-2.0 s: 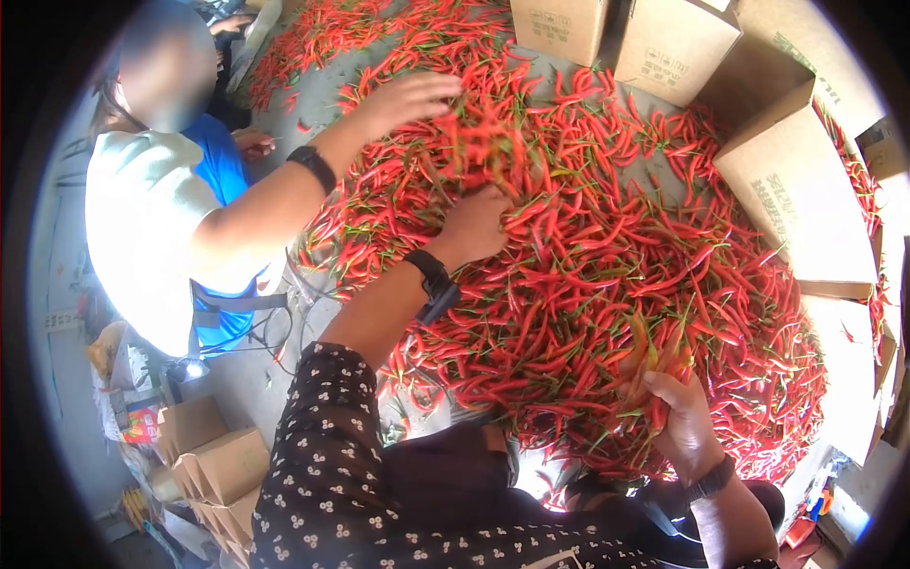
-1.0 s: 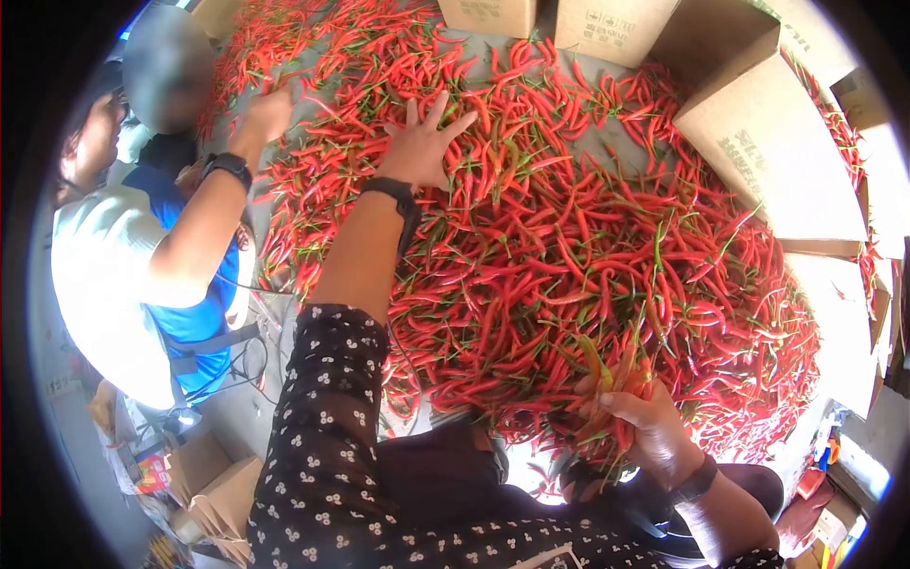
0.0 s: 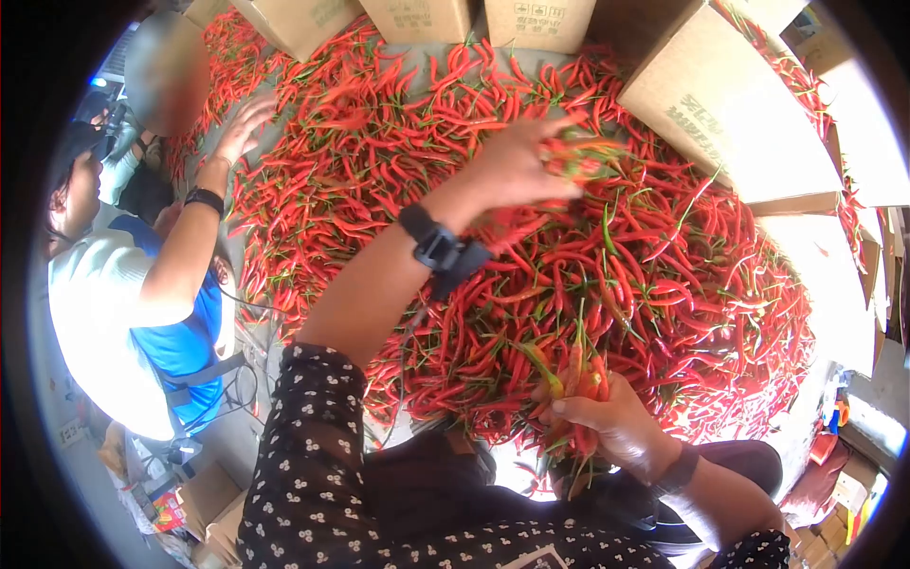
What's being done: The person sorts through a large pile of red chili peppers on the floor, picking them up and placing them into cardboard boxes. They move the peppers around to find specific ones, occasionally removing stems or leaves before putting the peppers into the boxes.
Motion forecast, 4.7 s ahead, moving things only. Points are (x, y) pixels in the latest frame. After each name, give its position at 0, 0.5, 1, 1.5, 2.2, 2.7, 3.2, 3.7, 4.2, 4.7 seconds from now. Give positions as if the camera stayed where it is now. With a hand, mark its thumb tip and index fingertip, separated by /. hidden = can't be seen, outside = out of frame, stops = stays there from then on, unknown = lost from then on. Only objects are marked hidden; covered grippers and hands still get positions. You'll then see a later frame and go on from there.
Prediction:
bunch of red and green chili peppers: (574, 401) (580, 401) (601, 377) (594, 352) (580, 362) (579, 361) (572, 357) (578, 361) (585, 378) (587, 351)
pale orange chili pepper: hidden hidden (554, 215) (577, 322) hidden hidden hidden hidden hidden hidden
left hand: (571, 194)/(574, 133) (561, 201)/(571, 190) (541, 231)/(557, 231) (578, 349)/(575, 348) (407, 223)/(409, 215) (366, 209)/(357, 171) (362, 271)/(373, 218) (386, 277)/(387, 246) (407, 172)/(397, 180) (523, 245)/(528, 245)
right hand: (557, 409)/(547, 388) (560, 410)/(550, 394) (588, 367)/(576, 351) (596, 339)/(587, 319) (573, 341)/(573, 329) (573, 343)/(570, 331) (567, 344)/(564, 332) (575, 353)/(572, 338) (584, 360)/(580, 342) (586, 336)/(582, 321)

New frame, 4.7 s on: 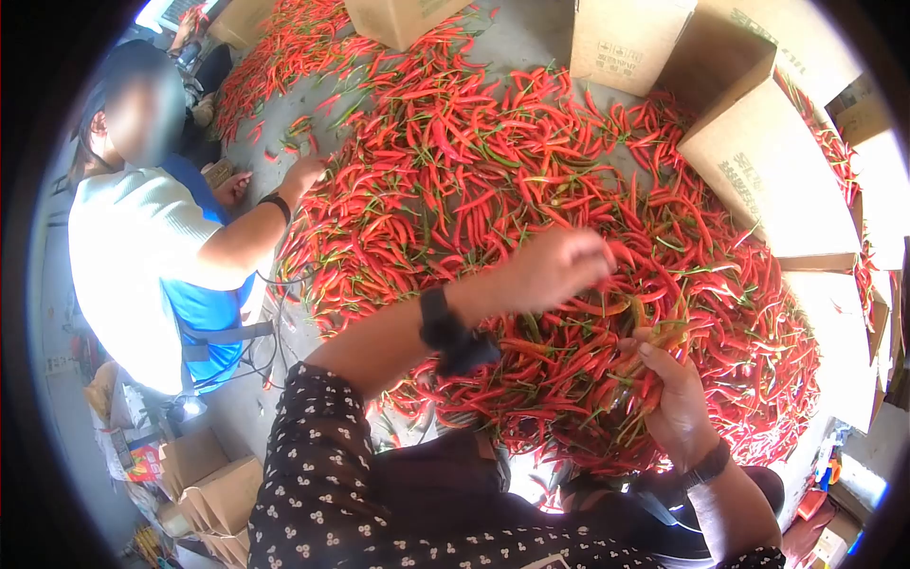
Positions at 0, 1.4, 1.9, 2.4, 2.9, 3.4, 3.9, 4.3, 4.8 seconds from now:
bunch of red and green chili peppers: (643, 363) (643, 372) (654, 383) (638, 374) (625, 391) (637, 407) (636, 400) (622, 391) (629, 389)
handful of red chili peppers: hidden hidden (478, 102) (480, 115) (675, 212) hidden hidden hidden hidden
left hand: (601, 261)/(603, 263) (580, 246)/(571, 221) (499, 150)/(495, 87) (506, 150)/(508, 102) (667, 248)/(676, 194) (434, 140)/(425, 127) (475, 199)/(474, 193) (617, 332)/(613, 335) (547, 201)/(545, 164)
right hand: (645, 349)/(641, 336) (647, 353)/(641, 336) (657, 377)/(653, 358) (645, 371)/(641, 354) (628, 384)/(626, 364) (639, 404)/(638, 384) (630, 395)/(630, 375) (631, 372)/(625, 358) (630, 375)/(626, 359)

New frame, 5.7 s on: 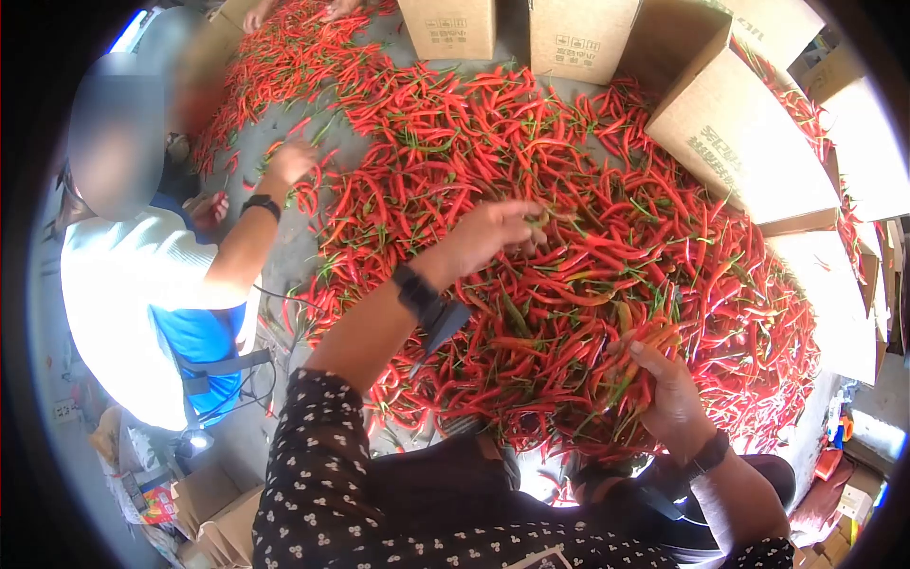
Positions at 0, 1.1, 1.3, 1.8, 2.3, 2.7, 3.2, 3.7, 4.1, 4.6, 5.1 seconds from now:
bunch of red and green chili peppers: (631, 370) (614, 376) (613, 369) (614, 361) (617, 361) (620, 358) (624, 361) (620, 358) (626, 363) (639, 372) (673, 371)
left hand: (529, 229)/(538, 218) (548, 369)/(571, 349) (427, 233)/(413, 185) (391, 255)/(390, 200) (410, 298)/(416, 268) (437, 323)/(424, 261) (418, 360)/(406, 297) (427, 378)/(420, 321) (417, 375)/(422, 325) (429, 379)/(433, 335) (444, 331)/(425, 292)
right hand: (634, 346)/(627, 336) (609, 354)/(603, 339) (616, 349)/(612, 333) (611, 342)/(608, 330) (618, 342)/(612, 330) (627, 338)/(615, 324) (633, 339)/(620, 326) (629, 335)/(616, 323) (634, 342)/(621, 328) (648, 354)/(631, 336) (711, 354)/(672, 327)

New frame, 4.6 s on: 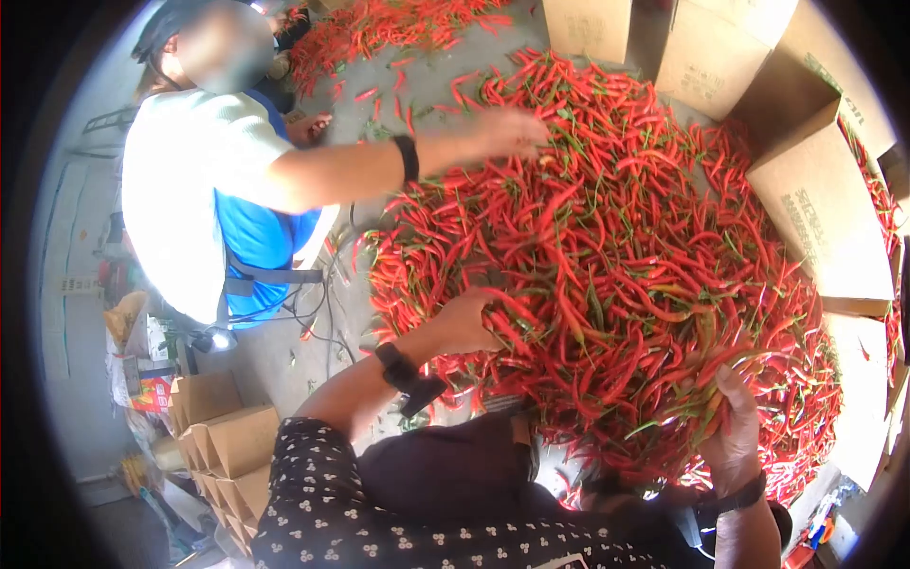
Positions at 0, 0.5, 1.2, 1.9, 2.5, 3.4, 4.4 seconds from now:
bunch of red and green chili peppers: (708, 387) (745, 388) (730, 389) (727, 383) (726, 378) (699, 412) (691, 408)
left hand: (497, 344)/(512, 303) (535, 299)/(528, 256) (479, 376)/(481, 311) (474, 354)/(492, 311) (476, 341)/(488, 311) (543, 201)/(536, 200) (569, 240)/(578, 245)
right hand: (723, 371)/(708, 352) (781, 380)/(753, 349) (762, 368)/(739, 347) (755, 371)/(735, 347) (750, 370)/(733, 348) (703, 428)/(686, 398) (696, 411)/(680, 384)

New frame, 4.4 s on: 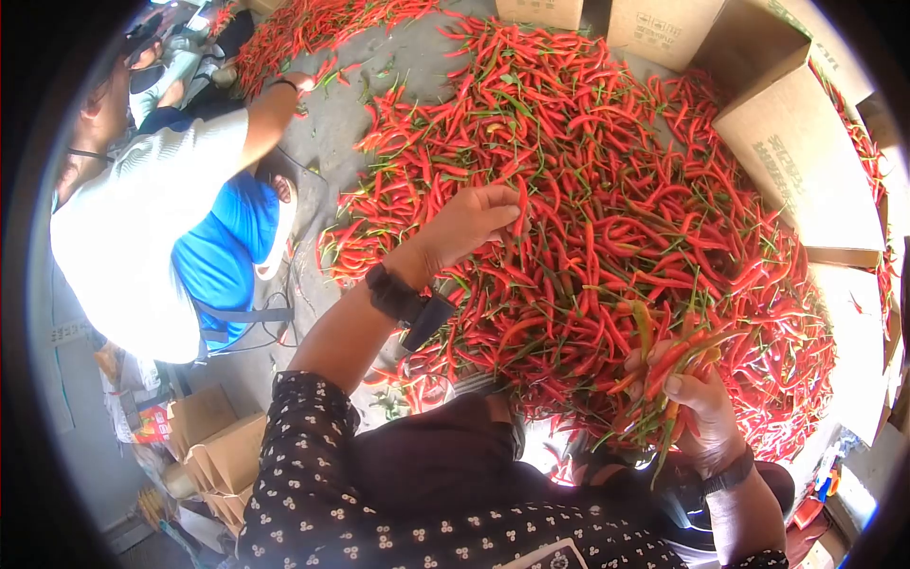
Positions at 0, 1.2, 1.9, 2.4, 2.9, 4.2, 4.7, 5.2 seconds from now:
bunch of red and green chili peppers: (663, 381) (659, 358) (668, 369) (669, 368) (670, 369) (629, 359) (623, 354) (622, 362)
handful of red chili peppers: hidden hidden hidden hidden hidden hidden (450, 261) (595, 284)
left hand: (516, 209)/(527, 213) (520, 309)/(543, 246) (582, 366)/(602, 326) (536, 477)/(590, 455) (436, 280)/(476, 259) (451, 196)/(441, 140) (452, 276)/(474, 253) (563, 260)/(588, 212)
right hand: (668, 385)/(649, 355) (671, 362)/(650, 334) (688, 372)/(663, 343) (693, 371)/(668, 339) (690, 369)/(669, 338) (635, 366)/(620, 341) (631, 360)/(614, 337) (625, 371)/(611, 346)

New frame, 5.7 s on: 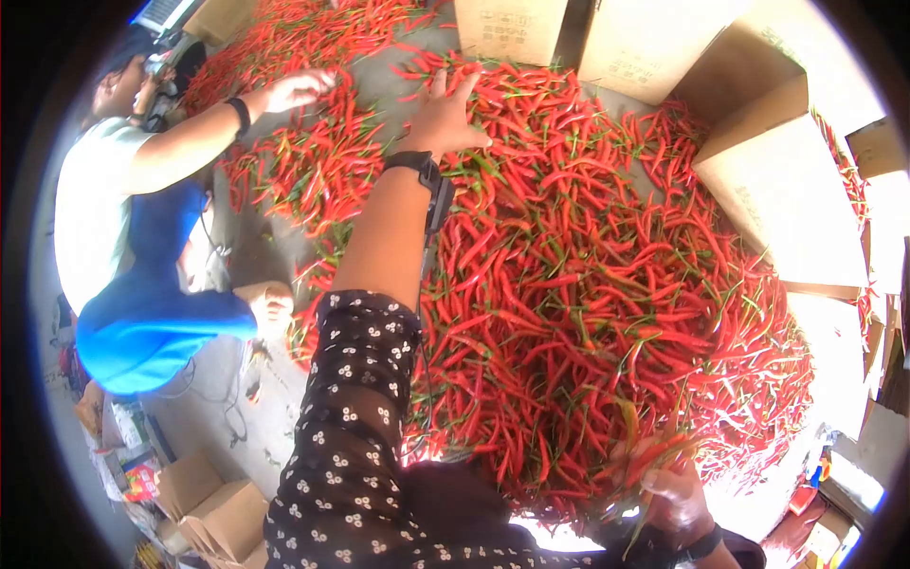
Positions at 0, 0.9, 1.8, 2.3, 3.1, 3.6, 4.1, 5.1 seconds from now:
bunch of red and green chili peppers: (647, 458) (614, 458) (637, 439) (642, 436) (788, 311) hidden hidden hidden
left hand: (483, 137)/(474, 74) (450, 278)/(458, 276) (593, 424)/(603, 401) (607, 439)/(615, 425) (706, 348)/(708, 318) (305, 353)/(296, 324) (290, 436)/(276, 413) (534, 259)/(526, 180)
right hand: (643, 479)/(633, 452) (616, 466)/(606, 439) (638, 437)/(621, 412) (649, 431)/(625, 403) (768, 338)/(769, 297) unknown

